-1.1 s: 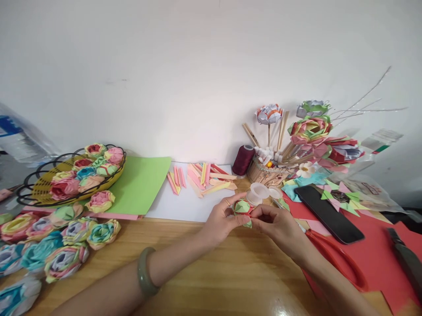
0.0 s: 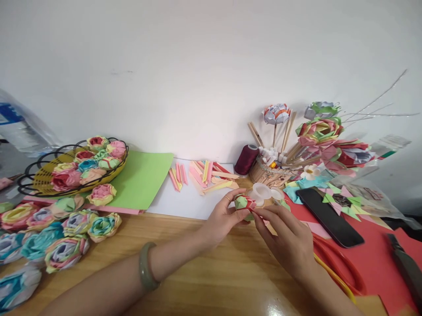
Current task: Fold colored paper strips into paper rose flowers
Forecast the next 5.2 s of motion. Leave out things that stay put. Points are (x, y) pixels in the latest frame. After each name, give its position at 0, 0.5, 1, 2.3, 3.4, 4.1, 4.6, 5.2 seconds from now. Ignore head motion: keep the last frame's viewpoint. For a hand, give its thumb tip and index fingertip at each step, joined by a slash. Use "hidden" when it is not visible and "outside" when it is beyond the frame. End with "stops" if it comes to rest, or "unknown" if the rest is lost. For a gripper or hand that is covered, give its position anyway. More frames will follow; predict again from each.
left hand: (251, 210)/(247, 191) (255, 218)/(249, 196) (251, 212)/(243, 182) (251, 212)/(246, 187) (251, 212)/(247, 191) (248, 208)/(246, 190) (250, 210)/(248, 193) (249, 210)/(245, 188)
right hand: (258, 217)/(251, 212) (262, 212)/(258, 212) (258, 214)/(257, 215) (258, 212)/(249, 211) (260, 217)/(255, 217) (256, 218)/(250, 216) (258, 218)/(253, 221) (255, 214)/(248, 218)

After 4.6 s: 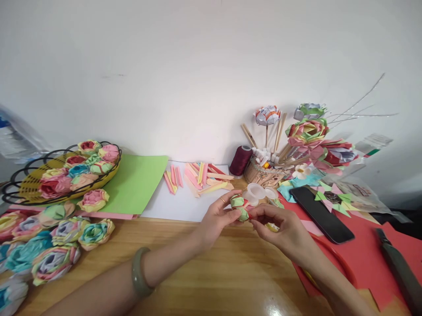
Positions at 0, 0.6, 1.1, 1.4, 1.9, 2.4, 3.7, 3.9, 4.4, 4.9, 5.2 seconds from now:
left hand: (244, 211)/(242, 193) (243, 210)/(239, 189) (243, 211)/(240, 190) (242, 211)/(238, 189) (244, 212)/(240, 192) (243, 210)/(239, 190) (245, 216)/(241, 192) (246, 217)/(242, 192) stops
right hand: (252, 218)/(247, 221) (249, 214)/(242, 218) (247, 215)/(245, 220) (247, 214)/(243, 218) (252, 212)/(247, 211) (249, 211)/(244, 216) (249, 217)/(246, 221) (249, 216)/(246, 220) (248, 219)/(248, 223) (250, 218)/(249, 221) (245, 220)/(252, 226)

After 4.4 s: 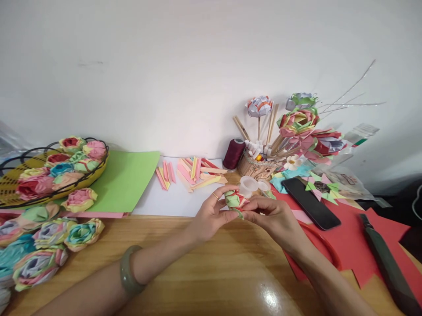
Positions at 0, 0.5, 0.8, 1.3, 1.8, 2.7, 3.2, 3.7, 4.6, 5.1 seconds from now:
left hand: (240, 213)/(237, 189) (238, 212)/(237, 186) (239, 211)/(238, 188) (229, 196)/(229, 182) (237, 207)/(233, 189) (229, 207)/(230, 187) (230, 223)/(234, 187) (228, 220)/(236, 188) (230, 199)/(235, 189) (231, 198)/(233, 188)
right hand: (240, 211)/(240, 215) (242, 210)/(241, 214) (238, 213)/(245, 218) (255, 205)/(248, 199) (245, 206)/(241, 203) unknown

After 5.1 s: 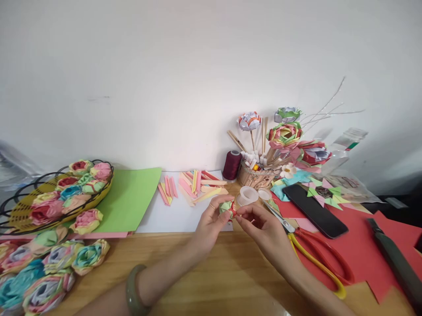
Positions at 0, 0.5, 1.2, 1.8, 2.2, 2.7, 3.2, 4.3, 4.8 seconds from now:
left hand: (229, 211)/(232, 200) (230, 212)/(233, 200) (234, 217)/(237, 200) (234, 218)/(235, 198) (236, 220)/(237, 200) (235, 220)/(236, 200) (237, 221)/(238, 199) (238, 225)/(239, 204) (238, 226)/(238, 204)
right hand: (236, 215)/(235, 216) (237, 213)/(237, 217) (234, 216)/(234, 219) (235, 216)/(236, 218) (237, 220)/(239, 224) (237, 221)/(235, 225) (243, 219)/(239, 221) (246, 222)/(241, 228) (242, 218)/(240, 224)

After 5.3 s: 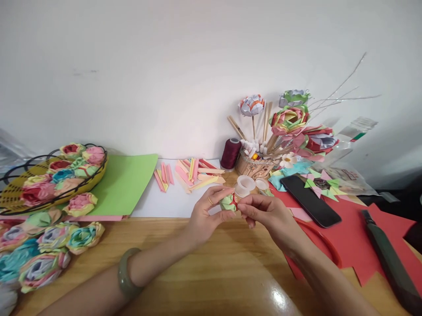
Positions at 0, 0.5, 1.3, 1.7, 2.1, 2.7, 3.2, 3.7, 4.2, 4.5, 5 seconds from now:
right hand: (237, 205)/(238, 212) (238, 204)/(241, 218) (235, 201)/(240, 217) (239, 207)/(233, 206) (242, 209)/(236, 208) (242, 209)/(235, 210) (243, 206)/(236, 202) (236, 209)/(233, 209) (237, 203)/(239, 217) (238, 202)/(241, 218) (236, 206)/(239, 214)

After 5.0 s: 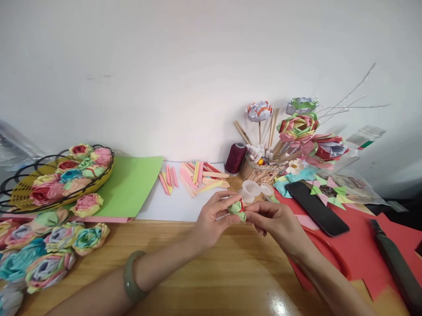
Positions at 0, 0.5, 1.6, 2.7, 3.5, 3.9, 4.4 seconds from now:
green and red paper rose: (237, 210) (237, 209) (232, 220) (233, 203) (236, 206) stops
left hand: (239, 219)/(242, 196) (240, 219)/(242, 198) (227, 196)/(245, 210) (221, 191)/(237, 189) (237, 209)/(240, 192) (237, 210)/(240, 192) (239, 212)/(241, 192)
right hand: (243, 212)/(245, 220) (241, 213)/(243, 218) (245, 219)/(232, 207) (244, 214)/(239, 210) (242, 209)/(240, 217) stops

